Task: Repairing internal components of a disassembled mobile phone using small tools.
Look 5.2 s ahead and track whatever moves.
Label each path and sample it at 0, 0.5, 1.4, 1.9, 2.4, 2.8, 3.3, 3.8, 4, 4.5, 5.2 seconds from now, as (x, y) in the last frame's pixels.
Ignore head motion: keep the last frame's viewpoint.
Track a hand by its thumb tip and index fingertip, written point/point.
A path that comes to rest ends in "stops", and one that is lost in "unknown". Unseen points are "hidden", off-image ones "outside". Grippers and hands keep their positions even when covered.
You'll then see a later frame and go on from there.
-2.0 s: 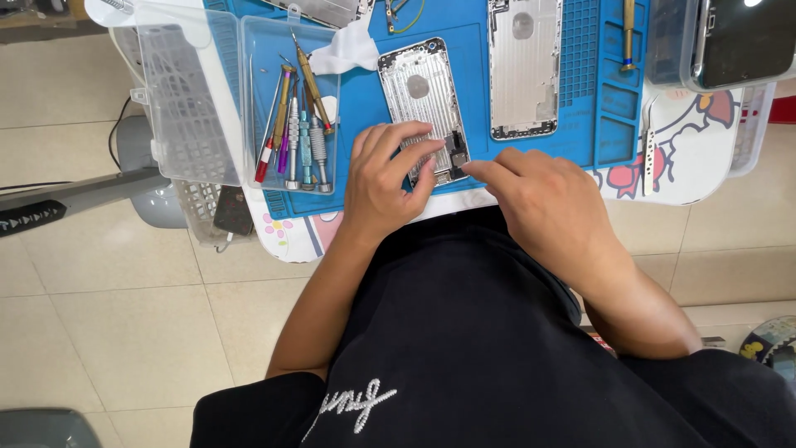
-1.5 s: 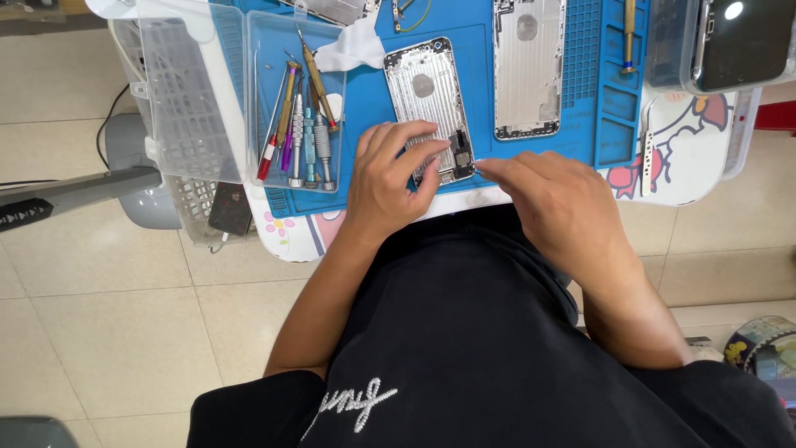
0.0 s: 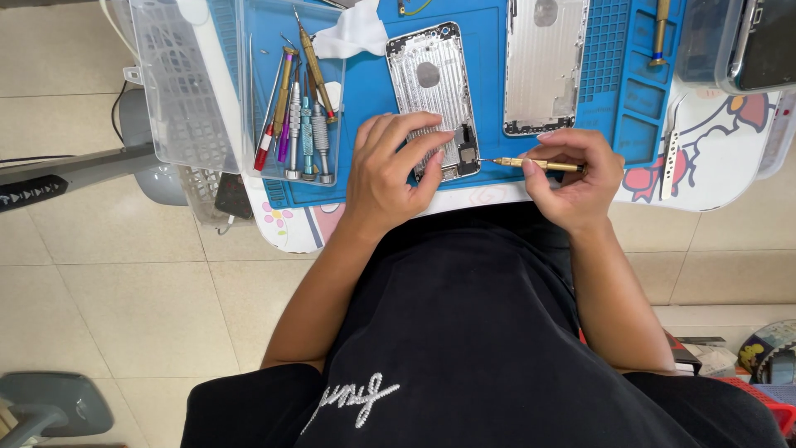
gold precision screwdriver: (535, 163) (532, 164) (537, 158) (537, 159) (543, 149) (533, 162) (505, 163) (508, 168) (510, 166) (507, 163) (495, 169)
left hand: (439, 154)/(446, 137) (437, 155)/(447, 138) (450, 187)/(464, 164) (448, 184)/(469, 160) (441, 173)/(456, 150) (432, 162)/(442, 141) (430, 164)/(440, 143) (434, 164)/(444, 144) (434, 163)/(444, 142) (433, 164)/(443, 143) (439, 156)/(452, 134)
right hand: (528, 157)/(550, 136) (526, 157)/(545, 137) (537, 151)/(556, 134) (534, 151)/(553, 132) (550, 140)/(559, 137) (524, 166)/(530, 156) (501, 159)/(494, 158) (495, 161)/(491, 163) (499, 160)/(494, 162) (499, 159)/(493, 160) (481, 168)/(482, 162)

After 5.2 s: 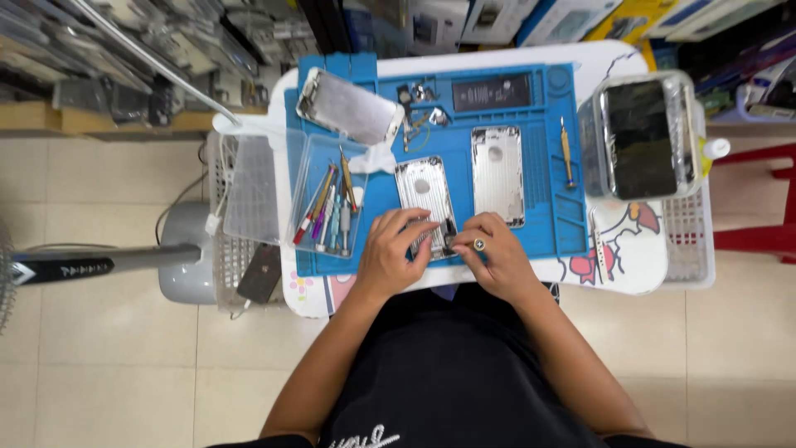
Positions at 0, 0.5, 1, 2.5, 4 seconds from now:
right hand: (457, 247)/(457, 243) (450, 244)/(461, 233) (463, 247)/(444, 234) (442, 251)/(435, 229) (467, 231)/(451, 208)

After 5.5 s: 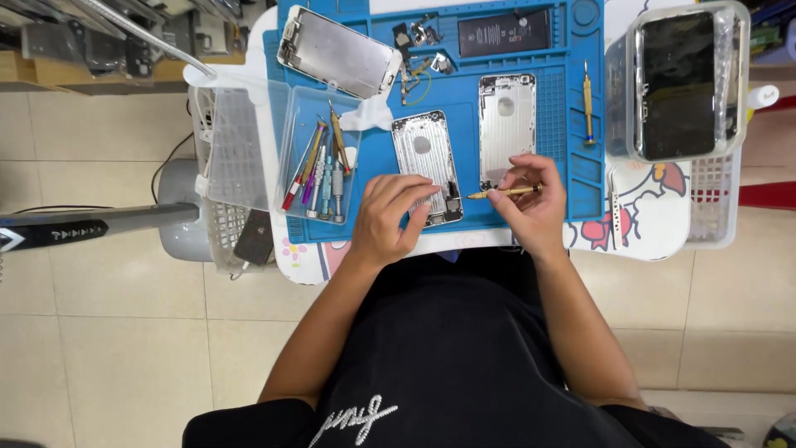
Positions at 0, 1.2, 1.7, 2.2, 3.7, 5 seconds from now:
gold precision screwdriver: (504, 192) (492, 196) (498, 194) (498, 196) (499, 195) (474, 187)
right hand: (492, 194)/(514, 160) (479, 200)/(497, 167) (486, 196)/(512, 165) (487, 198)/(510, 169) (487, 196)/(510, 165) (469, 193)/(466, 175)

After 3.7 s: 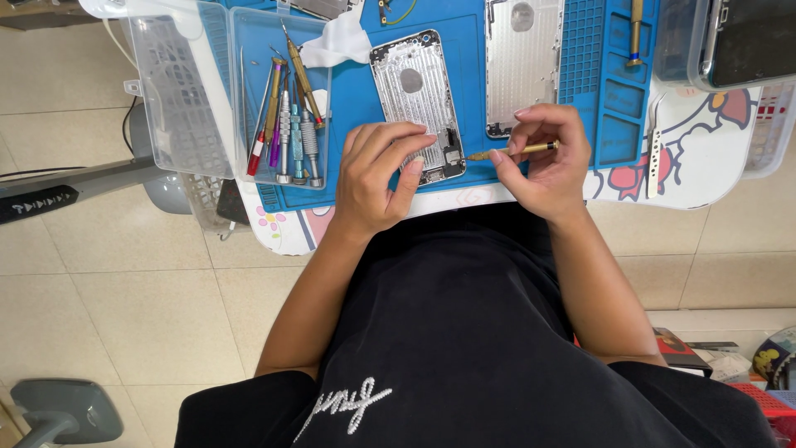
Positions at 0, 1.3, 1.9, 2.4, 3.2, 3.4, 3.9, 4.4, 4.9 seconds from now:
gold precision screwdriver: (510, 152) (480, 144) (485, 135) (477, 136) (499, 128) (577, 116) (610, 120) (599, 122) (602, 121)
black phone speaker module: (451, 151) (451, 151) (451, 151) (451, 159) (468, 151) (525, 139) (554, 140) stops
right hand: (496, 153)/(525, 115) (474, 150)/(470, 128) (470, 142)/(467, 131) (465, 144)/(463, 135) (490, 138)/(486, 131) (555, 121)/(547, 121) (589, 123)/(582, 125) (579, 126)/(571, 127) (586, 126)/(583, 122)

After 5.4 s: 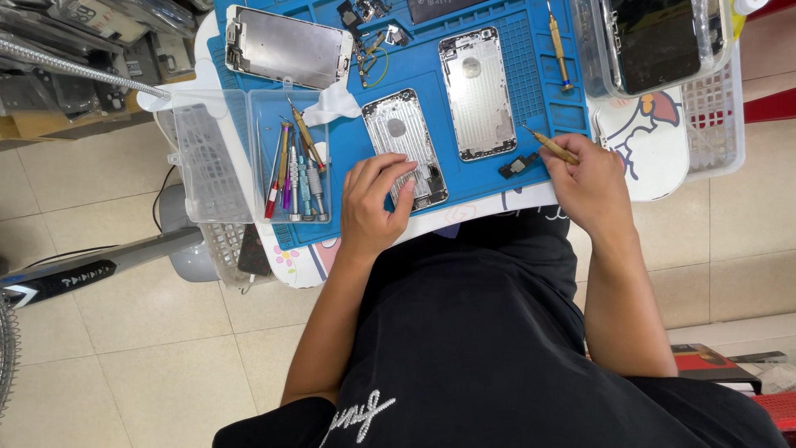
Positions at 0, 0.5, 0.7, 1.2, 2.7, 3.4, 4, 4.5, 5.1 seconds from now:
gold precision screwdriver: (553, 147) (557, 147) (550, 150) (544, 161) stops
left hand: (410, 183)/(413, 166) (424, 189)/(425, 167) (426, 189)/(423, 166) (429, 185)/(423, 167) (459, 187)/(458, 180) (485, 180)/(489, 173) (481, 205)/(481, 184) (486, 218)/(477, 185) (486, 219)/(479, 182)
right hand: (548, 155)/(549, 148) (551, 153)/(549, 141) (541, 152)/(542, 141) (535, 158)/(537, 147) stops

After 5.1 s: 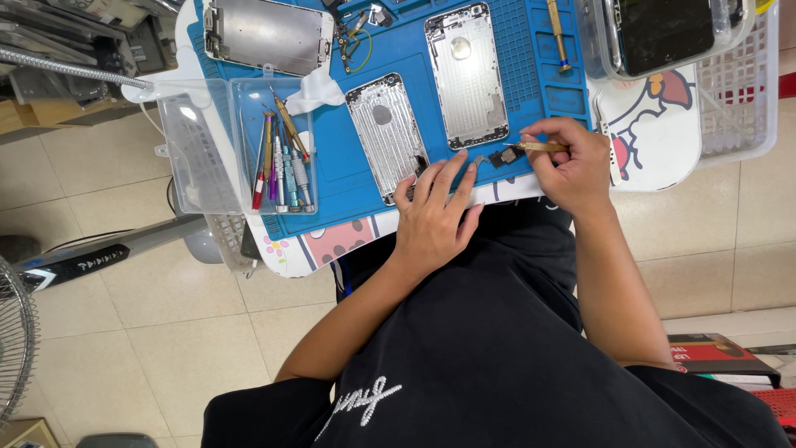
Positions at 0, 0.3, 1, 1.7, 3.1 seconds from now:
gold precision screwdriver: (540, 146) (541, 147) (544, 145) (508, 159) (452, 187)
left hand: (478, 208)/(470, 169) (481, 209)/(476, 168) (480, 212)/(479, 169) (413, 204)/(400, 172) (416, 205)/(409, 174)
right hand: (530, 143)/(532, 133) (530, 143)/(532, 133) (535, 143)/(536, 133) (509, 165)/(520, 154) (443, 186)/(448, 184)

